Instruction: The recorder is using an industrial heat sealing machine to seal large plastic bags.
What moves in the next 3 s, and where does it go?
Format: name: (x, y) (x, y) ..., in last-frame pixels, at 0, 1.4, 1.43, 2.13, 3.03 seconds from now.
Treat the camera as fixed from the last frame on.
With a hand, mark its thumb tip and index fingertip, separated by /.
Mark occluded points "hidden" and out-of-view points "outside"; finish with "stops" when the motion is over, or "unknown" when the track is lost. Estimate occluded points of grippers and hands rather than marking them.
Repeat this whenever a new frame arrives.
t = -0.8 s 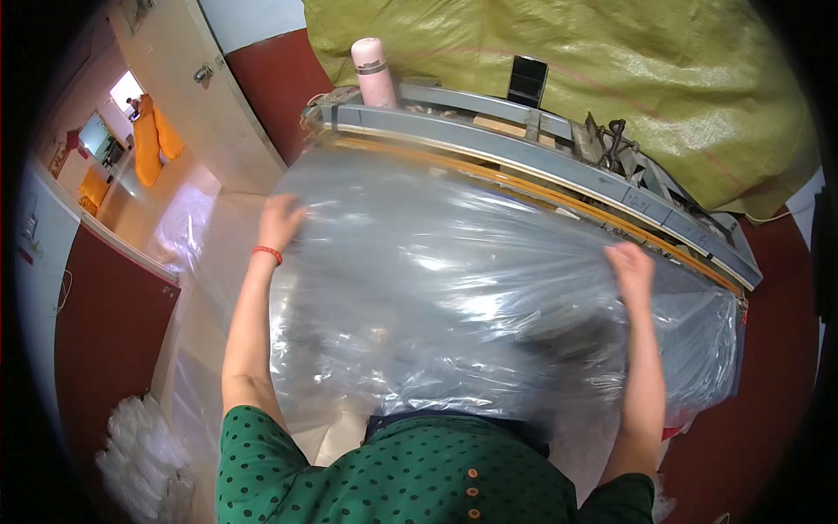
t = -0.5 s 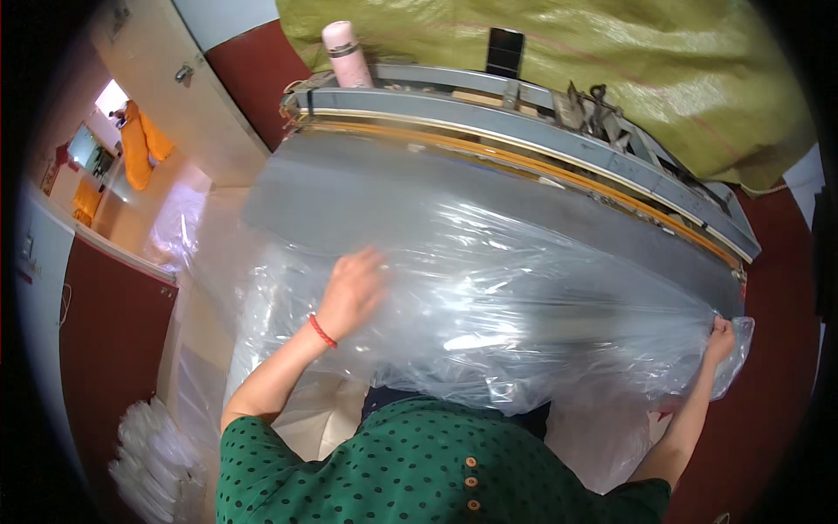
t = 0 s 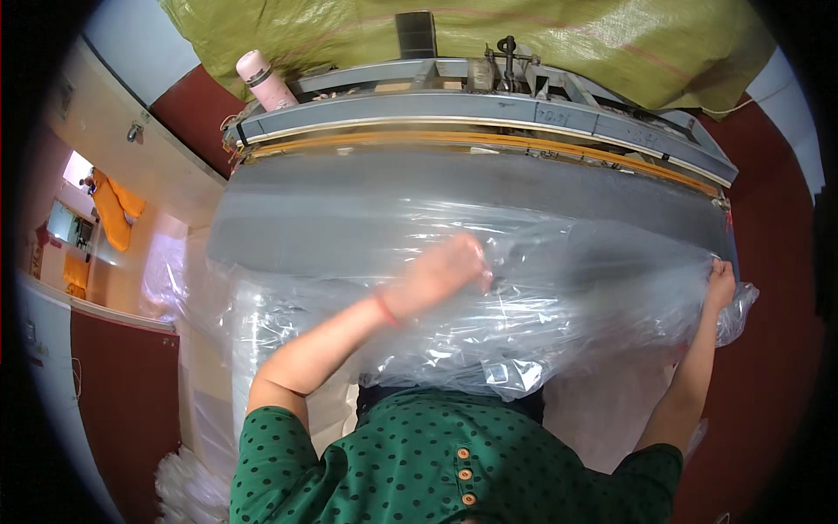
large clear plastic bag: (491, 308) (447, 286) (447, 286) (483, 262) (491, 245)
left hand: (474, 270)/(473, 260) (322, 208)/(317, 205) (321, 206)/(316, 206) (276, 153)/(283, 161) (268, 151)/(275, 153)
right hand: (718, 258)/(720, 266) (724, 263)/(723, 269) (725, 264)/(724, 269) (742, 238)/(737, 235) (707, 193)/(707, 195)

